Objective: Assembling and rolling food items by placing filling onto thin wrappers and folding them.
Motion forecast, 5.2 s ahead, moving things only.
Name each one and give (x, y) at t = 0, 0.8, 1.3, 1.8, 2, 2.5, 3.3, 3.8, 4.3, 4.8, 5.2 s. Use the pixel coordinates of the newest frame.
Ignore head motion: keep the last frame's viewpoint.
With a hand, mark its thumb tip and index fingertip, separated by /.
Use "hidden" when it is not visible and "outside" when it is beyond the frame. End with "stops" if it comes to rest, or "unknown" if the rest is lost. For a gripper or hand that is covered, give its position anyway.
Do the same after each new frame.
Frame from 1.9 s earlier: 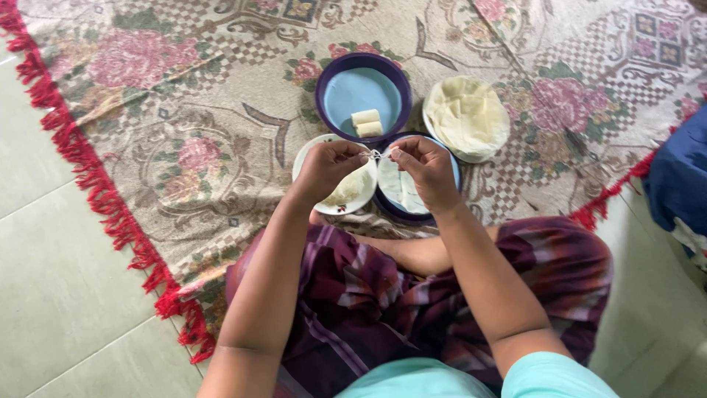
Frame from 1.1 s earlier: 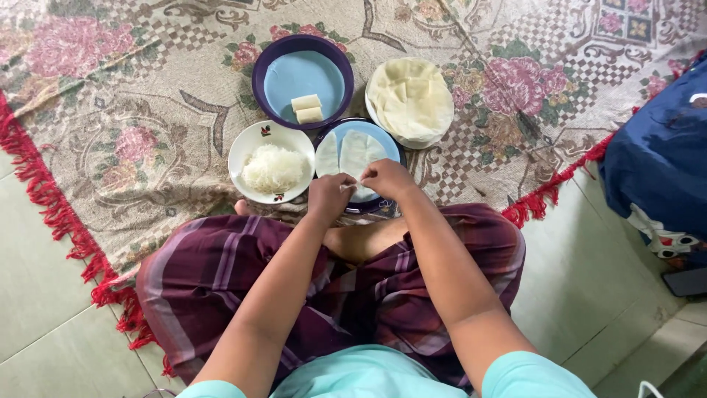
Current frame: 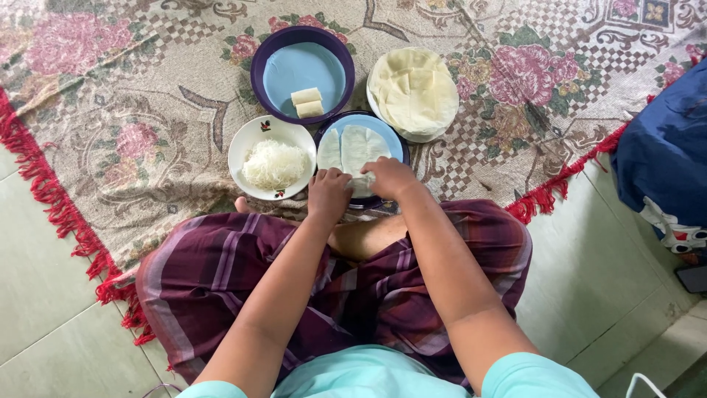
small clump of white noodles: hidden hidden hidden hidden hidden hidden hidden hidden (270, 153) (251, 145) (244, 140)
left hand: (350, 187)/(349, 178) (342, 192)/(348, 182) (347, 195)/(354, 180) (354, 198)/(365, 185) (356, 201)/(368, 185) (361, 199)/(366, 190) (246, 180)/(250, 172) (255, 164)/(263, 153) (241, 148)/(248, 131) (255, 167)/(255, 137) (256, 167)/(255, 142)
right hand: (371, 186)/(362, 177) (369, 192)/(365, 188) (366, 158)/(361, 150) (358, 142)/(356, 147) (358, 148)/(356, 151) (351, 164)/(353, 159) (283, 171)/(281, 164) (260, 155)/(261, 150) (271, 161)/(270, 152) (252, 146)/(254, 143) (247, 135)/(249, 134)

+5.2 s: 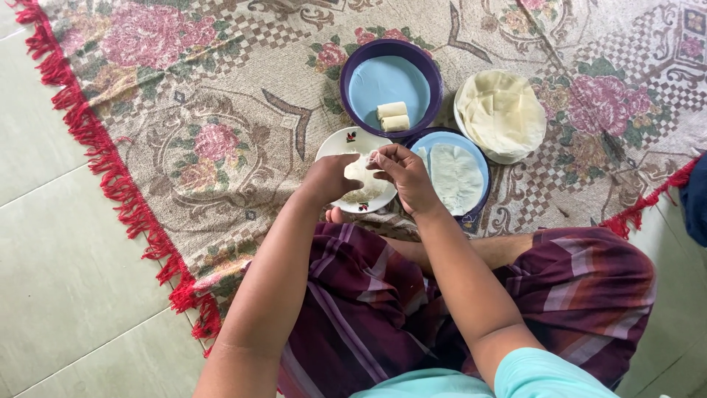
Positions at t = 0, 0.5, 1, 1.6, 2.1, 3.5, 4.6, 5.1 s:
small clump of white noodles: (371, 160) (376, 151) (374, 159) (407, 167) (475, 184) (470, 199) (464, 202) (463, 204)
left hand: (358, 185)/(357, 159) (364, 186)/(360, 171) (364, 169)/(366, 159) (392, 178)/(404, 161) (460, 191)/(463, 170) (477, 202)/(467, 193) (458, 205)/(456, 186) (455, 203)/(462, 185)
right hand: (377, 156)/(376, 154) (392, 145)/(391, 144) (387, 154)/(386, 149) (423, 157)/(423, 153) (509, 185)/(507, 177) (473, 207)/(471, 202) (473, 199)/(470, 200) (471, 200)/(464, 200)

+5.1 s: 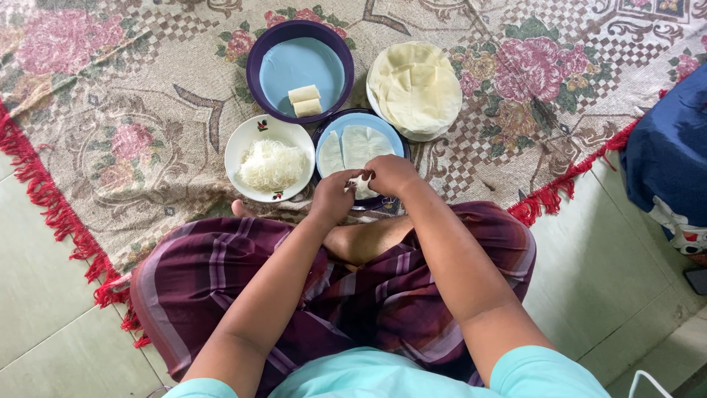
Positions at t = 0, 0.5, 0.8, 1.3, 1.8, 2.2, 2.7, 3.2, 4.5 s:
left hand: (351, 186)/(358, 167) (350, 186)/(363, 159) (355, 189)/(362, 161) (352, 187)/(363, 162) (351, 188)/(362, 167) (355, 189)/(363, 172) (359, 193)/(366, 179) (363, 196)/(365, 184) (363, 197)/(364, 186)
right hand: (372, 181)/(367, 182) (375, 181)/(368, 182) (374, 185)/(364, 186) (376, 183)/(363, 181) (376, 183)/(366, 183) (372, 185)/(365, 187) (371, 186)/(373, 189) stops

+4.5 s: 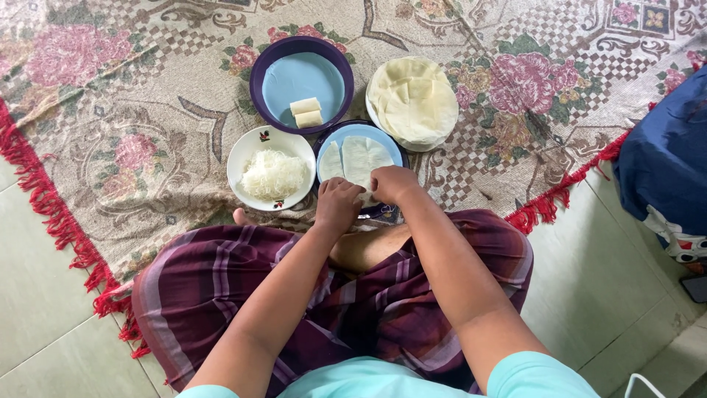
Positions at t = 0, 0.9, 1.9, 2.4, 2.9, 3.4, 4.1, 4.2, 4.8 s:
left hand: (361, 202)/(362, 191) (361, 202)/(358, 190) (361, 202)/(358, 195) (366, 201)/(360, 190) (325, 199)/(325, 179) (263, 188)/(262, 177) (261, 183)/(261, 154) (267, 189)/(268, 160) (270, 169)/(270, 152)
right hand: (374, 191)/(375, 194) (370, 195)/(370, 196) (372, 196)/(369, 195) (367, 192)/(367, 188) (338, 187)/(335, 172) (278, 181)/(273, 162) (272, 179)/(273, 167) (269, 169)/(271, 172) (260, 147)/(263, 144)

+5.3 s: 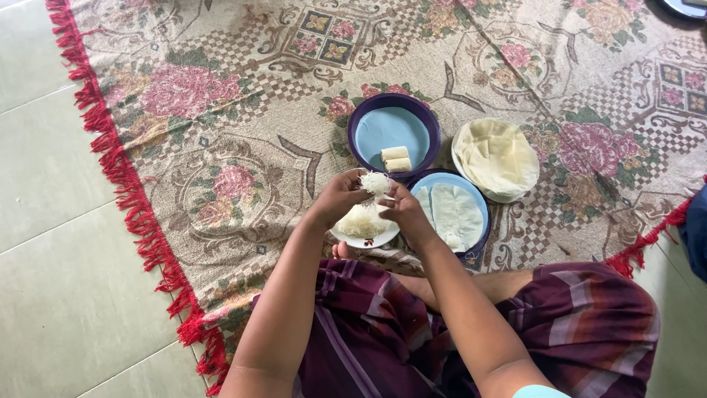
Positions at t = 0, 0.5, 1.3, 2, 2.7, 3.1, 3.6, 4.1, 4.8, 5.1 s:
small clump of white noodles: (376, 184) (373, 187) (377, 212) (372, 208) (384, 198) (391, 199) (381, 202) (383, 198) (385, 195) (390, 194)
left hand: (373, 195)/(374, 182) (368, 205)/(366, 180) (354, 198)/(349, 190) (368, 209)/(369, 206) (368, 204)/(378, 193) (377, 217)/(381, 186) (380, 208)/(383, 199) (378, 191)/(383, 189) (377, 190)/(391, 180) (382, 186)/(388, 173)
right hand: (379, 214)/(386, 194) (382, 196)/(382, 192) (386, 224)/(384, 213) (378, 211)/(376, 203) (399, 197)/(398, 192) (396, 196)/(398, 192) (386, 205)/(390, 198) (394, 199)/(398, 194) (397, 197)/(400, 192) (399, 194)/(402, 189)

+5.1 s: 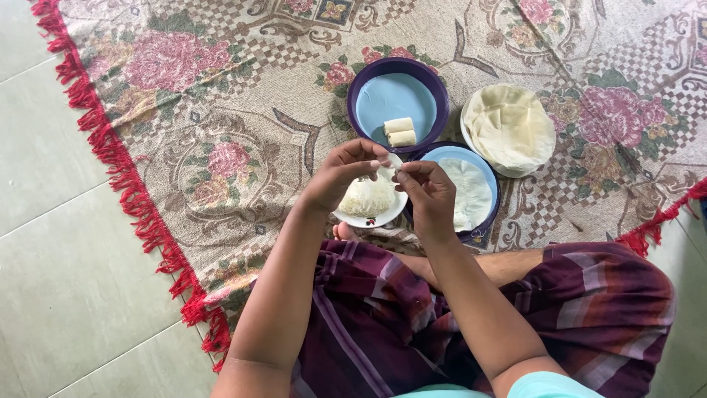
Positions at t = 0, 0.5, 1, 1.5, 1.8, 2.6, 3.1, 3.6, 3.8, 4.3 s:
small clump of white noodles: (390, 172) (409, 168) (404, 177) (396, 186) (390, 190) (402, 185) (400, 187) (396, 185) (395, 185) (429, 211)
left hand: (380, 164)/(387, 150) (377, 186)/(377, 176) (358, 196)/(356, 190) (354, 198)/(355, 194) (358, 204)/(363, 190) (368, 206)/(368, 200) (385, 183)/(388, 175) (383, 183)/(386, 177) (389, 186)/(392, 181) (430, 212)/(435, 198)
right hand: (400, 173)/(403, 167) (419, 166)/(423, 163) (412, 170)/(418, 169) (404, 182)/(410, 178) (394, 189)/(400, 183) (408, 176)/(414, 172) (410, 179)/(413, 175) (404, 181)/(407, 177) (401, 183)/(405, 177) (432, 215)/(435, 201)

